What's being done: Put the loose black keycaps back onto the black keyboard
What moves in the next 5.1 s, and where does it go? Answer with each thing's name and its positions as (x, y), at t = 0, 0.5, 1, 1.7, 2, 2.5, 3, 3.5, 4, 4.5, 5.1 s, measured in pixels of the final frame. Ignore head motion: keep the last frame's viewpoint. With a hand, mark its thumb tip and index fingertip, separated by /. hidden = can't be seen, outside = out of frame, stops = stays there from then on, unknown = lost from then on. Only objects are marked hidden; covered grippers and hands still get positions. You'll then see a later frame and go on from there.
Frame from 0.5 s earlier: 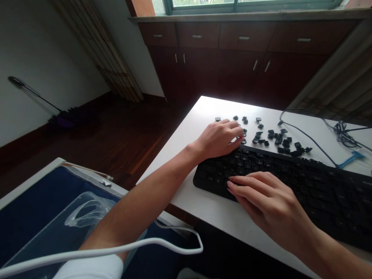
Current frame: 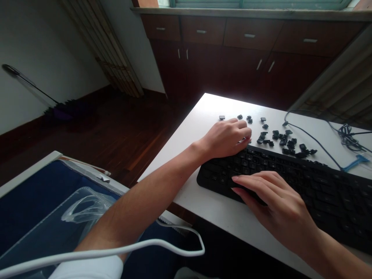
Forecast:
black keycap: (234, 183) (232, 180) (241, 159) hidden hidden hidden hidden hidden hidden hidden hidden
left hand: (250, 138)/(247, 139) (251, 139)/(247, 140) (249, 137)/(245, 139) (224, 115)/(221, 116) (226, 115)/(224, 116) (234, 122)/(231, 124) (240, 126)/(236, 128) (243, 128)/(238, 130) stops
right hand: (243, 192)/(235, 180) (241, 193)/(234, 188) (248, 164)/(241, 160) (215, 151)/(215, 153) (229, 144)/(230, 152) (247, 204)/(235, 185) (236, 201)/(224, 182) (235, 201)/(224, 182) (229, 187)/(226, 180) (227, 182)/(226, 179) (228, 184)/(225, 178)

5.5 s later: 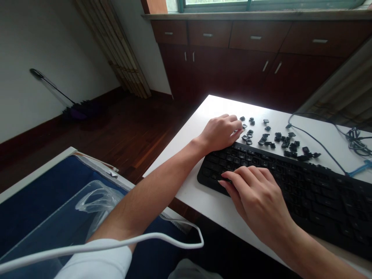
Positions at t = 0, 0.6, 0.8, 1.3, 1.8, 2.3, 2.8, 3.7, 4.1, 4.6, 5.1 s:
black keycap: (266, 121) (266, 121) (266, 121) (266, 121) (266, 121) (266, 121) (266, 121) (263, 118) (267, 110) (305, 162) (299, 173)
left hand: (243, 130)/(238, 131) (243, 130)/(239, 131) (243, 130)/(239, 131) (242, 130)/(238, 132) (241, 130)/(238, 131) (229, 120)/(226, 121) (225, 122)/(226, 120) (231, 121)/(230, 122) (232, 122)/(231, 122) (246, 131)/(246, 130) (252, 144)/(255, 143)
right hand: (226, 182)/(223, 177) (219, 191)/(222, 175) (220, 190)/(222, 175) (223, 181)/(223, 177) (224, 179)/(225, 183) (244, 165)/(239, 164) (276, 140)/(270, 137) (258, 120)/(256, 122) (268, 113)/(265, 112) (311, 169)/(309, 164) (313, 185)/(306, 172)

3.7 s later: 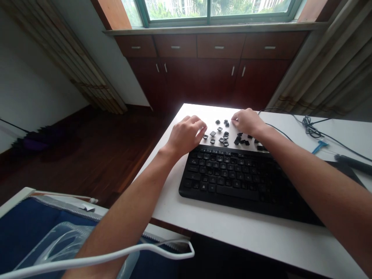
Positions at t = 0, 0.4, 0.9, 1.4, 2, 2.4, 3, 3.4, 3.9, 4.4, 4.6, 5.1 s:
black keycap: (236, 119) (238, 112) (272, 155) (271, 166) (271, 190) (286, 173) (275, 182) (274, 197) (277, 202) stops
left hand: (206, 128)/(205, 129) (207, 129)/(207, 128) (220, 136)/(221, 135) (228, 147)/(230, 145) stops
right hand: (232, 122)/(231, 123) (238, 115)/(236, 114) (278, 161)/(275, 156) (282, 175)/(274, 164) (281, 199)/(279, 184) (296, 186)/(290, 170) (289, 191)/(280, 183) (291, 205)/(277, 195) (293, 208)/(282, 202) (292, 209)/(284, 205) (290, 209)/(281, 199) (291, 211)/(280, 198)

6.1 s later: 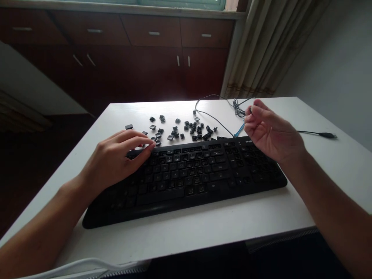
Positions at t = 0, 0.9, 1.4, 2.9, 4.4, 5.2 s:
black keycap: (248, 113) (234, 122) (231, 124) (273, 173) hidden hidden
right hand: (252, 109)/(256, 102) (231, 131)/(231, 116) (228, 131)/(226, 120) (279, 183)/(276, 169) (222, 128)/(219, 128) (214, 132)/(209, 131)

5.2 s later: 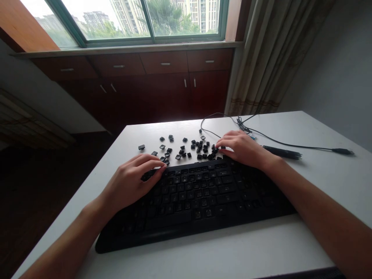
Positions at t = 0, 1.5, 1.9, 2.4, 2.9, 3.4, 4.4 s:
black keycap: hidden (207, 160) (207, 159) (208, 161) (208, 161) (207, 162) (201, 166)
right hand: (221, 151)/(216, 150) (214, 165)/(207, 163) (213, 165)/(209, 164) (214, 165)/(211, 163) (215, 166)/(209, 160) (214, 166)/(207, 162) (208, 170)/(201, 166)

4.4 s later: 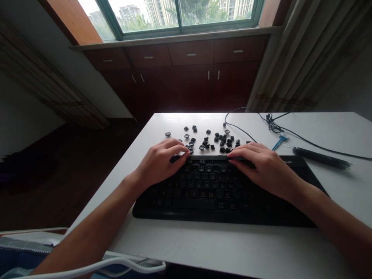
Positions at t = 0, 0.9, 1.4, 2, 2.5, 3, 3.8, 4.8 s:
black keycap: (228, 158) (221, 162) hidden hidden hidden hidden hidden hidden
right hand: (235, 162)/(227, 158) (229, 166)/(223, 166) (221, 158)/(230, 158) (224, 163)/(224, 161) (226, 164)/(224, 161) (227, 160)/(225, 159) (226, 165)/(224, 162) (260, 145)/(256, 141)

